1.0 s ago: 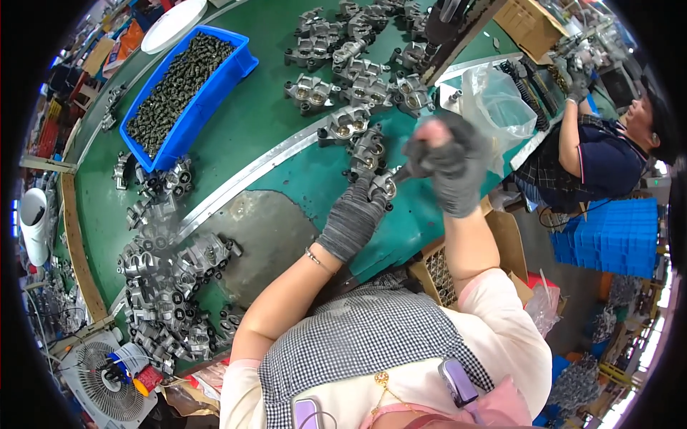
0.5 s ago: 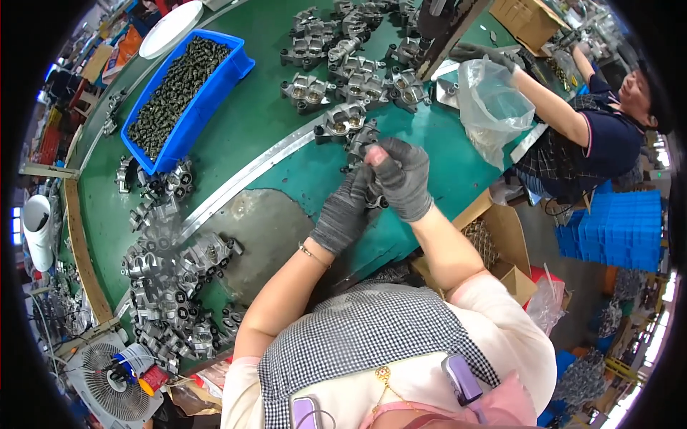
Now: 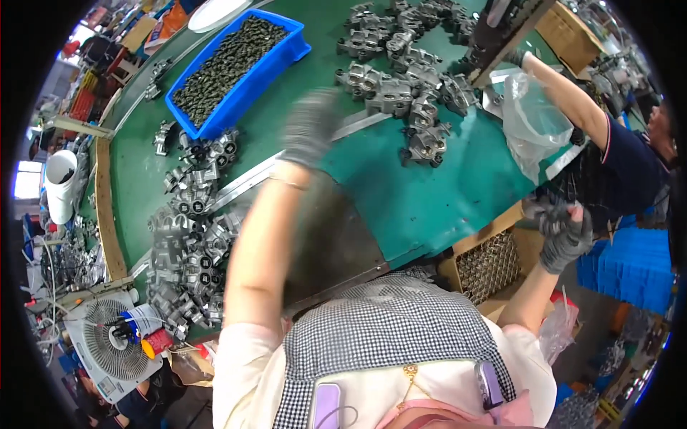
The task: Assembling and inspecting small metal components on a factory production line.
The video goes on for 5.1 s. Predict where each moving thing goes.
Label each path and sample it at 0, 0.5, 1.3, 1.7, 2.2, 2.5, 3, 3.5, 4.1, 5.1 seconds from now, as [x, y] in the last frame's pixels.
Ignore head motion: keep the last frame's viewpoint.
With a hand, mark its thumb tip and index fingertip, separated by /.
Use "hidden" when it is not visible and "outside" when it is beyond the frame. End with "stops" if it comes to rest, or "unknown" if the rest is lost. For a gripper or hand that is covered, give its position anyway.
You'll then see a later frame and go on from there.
metal punch tool: [534, 211] hidden hidden hidden [450, 171] [453, 164] hidden hidden hidden hidden
gray metal brake caliper: [220, 149] [290, 160] [428, 192] [418, 187] [422, 184] [422, 178] [417, 186] [417, 164] stops
gray metal brake caliper: [227, 228] [227, 228] [227, 228] [227, 228] [227, 228] [227, 228] [227, 228] [278, 226] [360, 221] [404, 198]
shiny metal piston: hidden hidden [449, 209] [432, 192] [429, 185] [428, 178] hidden hidden hidden hidden
left hand: [350, 115]/[337, 92] [265, 120]/[266, 112] [407, 208]/[405, 170] [407, 208]/[402, 177] [414, 204]/[420, 184] [417, 196]/[417, 173] [412, 200]/[418, 164] [269, 203]/[261, 193] [352, 217]/[348, 190] [400, 219]/[409, 194]
right hand: [577, 211]/[567, 211] [508, 246]/[510, 246] [461, 211]/[461, 205] [428, 195]/[435, 190] [485, 129]/[473, 130] [491, 130]/[472, 127] [433, 136]/[423, 140] [556, 222]/[546, 226] [508, 244]/[508, 246] [424, 205]/[431, 197]

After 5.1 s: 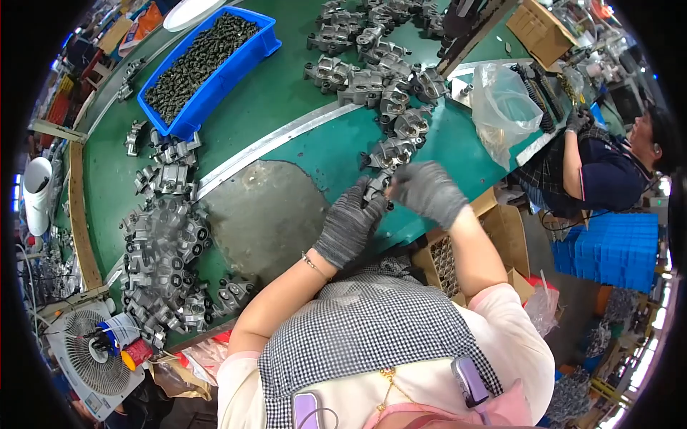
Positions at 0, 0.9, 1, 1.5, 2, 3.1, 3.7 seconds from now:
metal punch tool: hidden [405, 175] [402, 175] [388, 172] [407, 184] [472, 170] [472, 170]
gray metal brake caliper: [377, 188] [379, 193] [374, 204] [378, 194] [375, 197] hidden hidden
bunch of metal brake calipers: [370, 77] [370, 77] [370, 77] [370, 77] [370, 77] [367, 46] [371, 26]
left hand: [373, 211]/[381, 185] [375, 209]/[377, 186] [378, 214]/[379, 184] [378, 213]/[368, 176] [378, 214]/[365, 176] [350, 68]/[322, 47] [232, 27]/[225, 6]
right hand: [397, 195]/[404, 187] [438, 145]/[418, 154] [402, 152]/[393, 161] [399, 139]/[396, 150] [414, 169]/[414, 169] [382, 48]/[411, 44] [301, 21]/[302, 14]

